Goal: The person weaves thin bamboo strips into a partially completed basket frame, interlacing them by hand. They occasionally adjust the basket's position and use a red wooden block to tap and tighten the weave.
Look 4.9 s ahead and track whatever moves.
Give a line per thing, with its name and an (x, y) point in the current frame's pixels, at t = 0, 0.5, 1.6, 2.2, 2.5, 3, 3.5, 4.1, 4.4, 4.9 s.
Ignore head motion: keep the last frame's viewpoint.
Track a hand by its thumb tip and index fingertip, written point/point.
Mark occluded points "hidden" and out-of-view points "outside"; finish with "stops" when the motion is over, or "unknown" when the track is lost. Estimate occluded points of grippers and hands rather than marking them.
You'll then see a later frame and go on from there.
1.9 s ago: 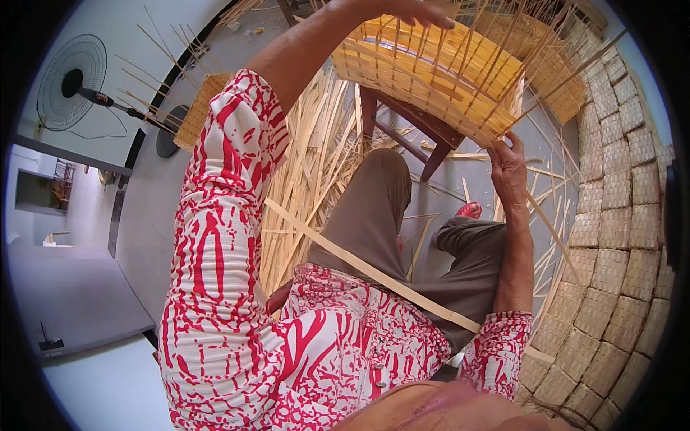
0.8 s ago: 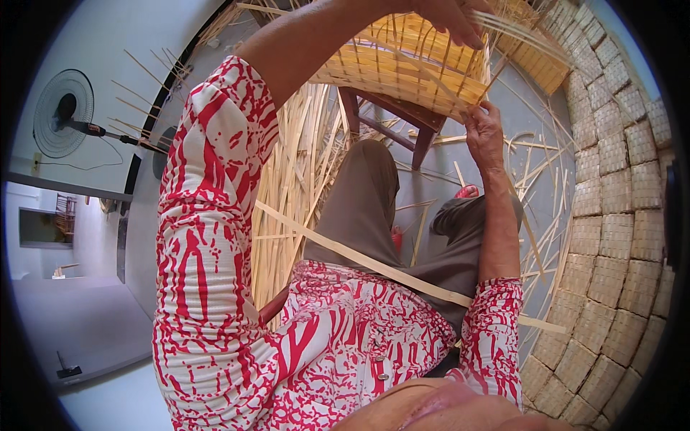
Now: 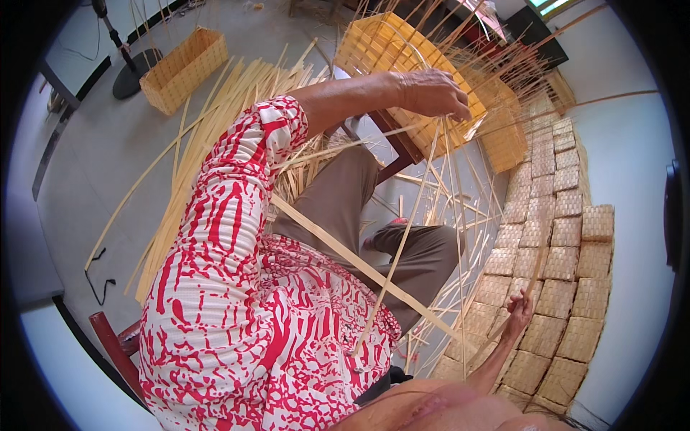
partly woven bamboo basket: (408, 70) (407, 75) (424, 90) (423, 86) (415, 88) (412, 82) (418, 85) (421, 109) (423, 116) (428, 125)
bunch of thin bamboo weaving strips: (534, 275) (594, 248) (516, 158) (495, 145) (476, 140) (471, 127) (466, 123) (454, 132) (449, 132) (439, 149)
left hand: (455, 117)/(468, 120) (464, 115)/(476, 120) (491, 86)/(485, 63) (427, 73)/(446, 57) (419, 82)/(440, 76) (401, 66)/(420, 52) (386, 55)/(401, 48) (447, 129)/(450, 122) (441, 127)/(441, 120) (427, 148)/(430, 142)
right hand: (524, 297)/(523, 290) (579, 256)/(582, 241) (515, 175)/(505, 165) (513, 176)/(505, 172) (507, 184)/(499, 181) (490, 155)/(489, 150) (490, 152)/(487, 152) (457, 140)/(456, 133) (451, 139)/(452, 132) (441, 151)/(448, 152)

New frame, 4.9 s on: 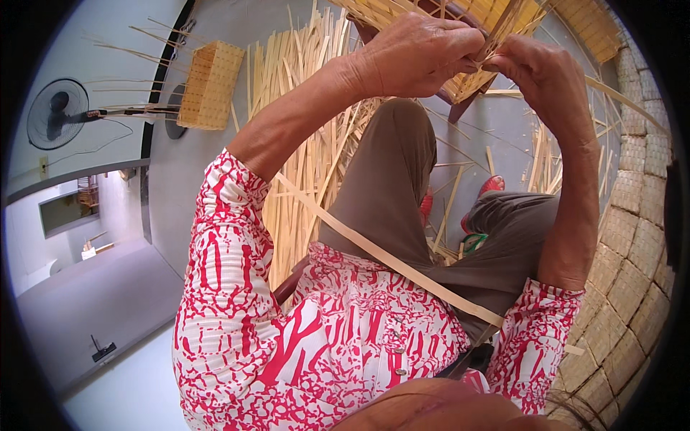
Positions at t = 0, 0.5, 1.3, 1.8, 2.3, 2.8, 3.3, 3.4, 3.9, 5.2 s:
partly woven bamboo basket: (453, 30) (469, 46) outside outside outside outside outside outside (418, 2) (453, 14)
bunch of thin bamboo weaving strips: (487, 59) (489, 54) (495, 12) (462, 26) (472, 11) (470, 8) (473, 10) (478, 12) outside (498, 32)
left hand: (469, 64)/(468, 54) (470, 67)/(483, 40) (419, 30)/(410, 26) (436, 29)/(424, 17) (424, 31)/(416, 22) (420, 21)/(415, 17) (420, 21)/(412, 17) (418, 23)/(411, 17) (365, 18)/(360, 20) outside
right hand: (491, 62)/(506, 60) (497, 58)/(508, 60) (515, 13)/(501, 4) (463, 7)/outside outside outside (572, 20)/(538, 5) (578, 22)/(543, 8) (518, 6)/outside (520, 44)/(513, 34)

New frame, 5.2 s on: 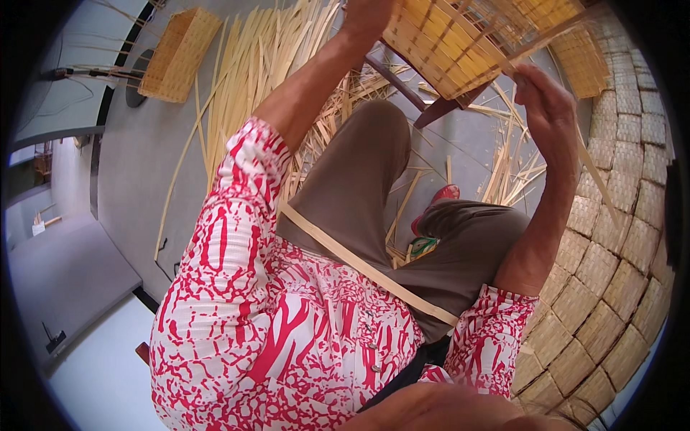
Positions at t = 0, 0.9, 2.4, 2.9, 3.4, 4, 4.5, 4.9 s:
partly woven bamboo basket: (469, 38) (479, 54) (488, 27) (494, 15) (492, 19) (482, 22) (476, 24) (467, 17)
bunch of thin bamboo weaving strips: (507, 67) (488, 72) (505, 54) (480, 47) (501, 39) (498, 41) (500, 26) (492, 22)
left hand: outside (482, 65)/(477, 58) (442, 43)/(431, 32) (453, 51)/(446, 34) (446, 44)/(440, 32) (447, 38)/(435, 31) (397, 18)/(388, 8) (377, 3)/outside
right hand: (523, 81)/(519, 71) (490, 75)/(500, 73) (531, 56)/(519, 44) (507, 55)/(488, 19) (543, 40)/(524, 35) (568, 60)/(534, 49) (528, 54)/(512, 45) (549, 53)/(543, 47)

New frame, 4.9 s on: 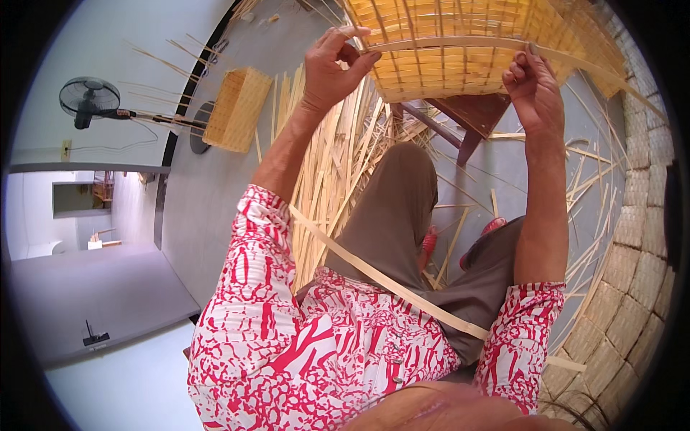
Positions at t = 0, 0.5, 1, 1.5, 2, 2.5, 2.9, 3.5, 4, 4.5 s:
partly woven bamboo basket: (453, 45) (458, 44) (472, 42) (466, 32) (472, 32) (475, 42) (474, 40) (464, 41) stops
bunch of thin bamboo weaving strips: (474, 42) (474, 44) (505, 54) (496, 68) (496, 54) (508, 55) (506, 49) (530, 76) (521, 69) (533, 57)
left hand: (377, 54)/(367, 36) (375, 28)/(350, 14) (436, 59)/(421, 36) (467, 53)/(465, 47) (469, 50)/(466, 44) (475, 47)/(478, 43) (458, 40)/(458, 28) (501, 61)/(497, 52) (505, 60)/(502, 51) (502, 39)/(501, 33)
right hand: (534, 51)/(528, 48) (531, 62)/(529, 59) (543, 70)/(539, 57) (528, 46)/(508, 28) (521, 43)/(510, 44) (531, 58)/(515, 54) (505, 62)/(501, 50) (573, 88)/(566, 83) (530, 62)/(520, 34) (551, 71)/(539, 57)

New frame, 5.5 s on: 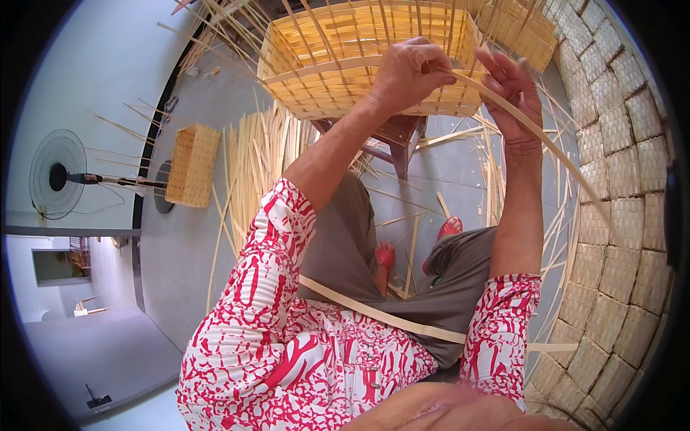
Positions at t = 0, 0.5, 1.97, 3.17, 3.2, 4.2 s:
partly woven bamboo basket: (369, 62) (382, 64) (373, 93) (381, 109) (380, 105) (354, 79)
bunch of thin bamboo weaving strips: (474, 84) (481, 73) (439, 98) (410, 119) (410, 115) (402, 106)
left hand: (455, 81)/(447, 69) (457, 82)/(451, 72) (410, 96)/(413, 84) (396, 139)/(401, 127) (394, 137)/(399, 124) (373, 110)/(372, 103)
right hand: (519, 68)/(495, 51) (510, 59)/(506, 56) (444, 104)/(446, 99) (412, 126)/(432, 117) (410, 123)/(429, 114) (397, 74)/(384, 60)

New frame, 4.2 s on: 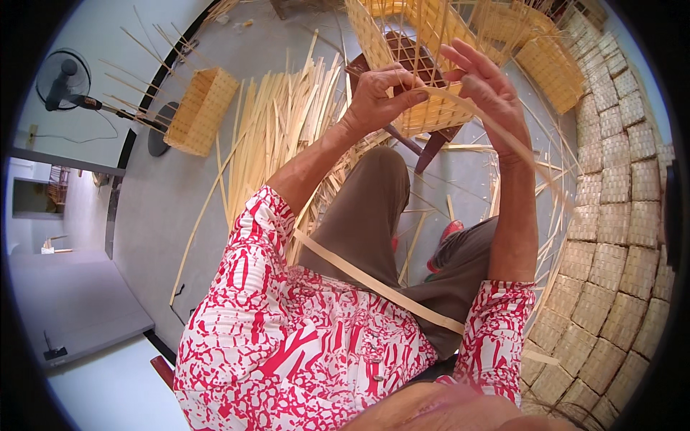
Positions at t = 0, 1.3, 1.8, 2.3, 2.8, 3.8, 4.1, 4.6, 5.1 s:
partly woven bamboo basket: (415, 59) (420, 55) (426, 59) (433, 78) (435, 77) (449, 65) (441, 80) (452, 107) (449, 139)
bunch of thin bamboo weaving strips: (458, 101) (480, 98) (480, 76) (455, 79) (453, 83) (467, 91) (466, 98) (462, 120) (462, 123)
left hand: (425, 95)/(425, 88) (422, 100)/(422, 92) (418, 87)/(423, 80) (391, 66)/(395, 62) (384, 51)/(379, 26) (403, 99)/(398, 88) (458, 98)/(463, 89) (454, 118)/(451, 114) (454, 133)/(454, 127)
right hand: (469, 71)/(457, 53) (523, 73)/(515, 43) (553, 78)/(535, 77) (513, 85)/(518, 66) (491, 101)/(494, 102) (485, 113)/(479, 104) (477, 110)/(473, 104) (469, 123)/(477, 119) (461, 133)/(479, 128)

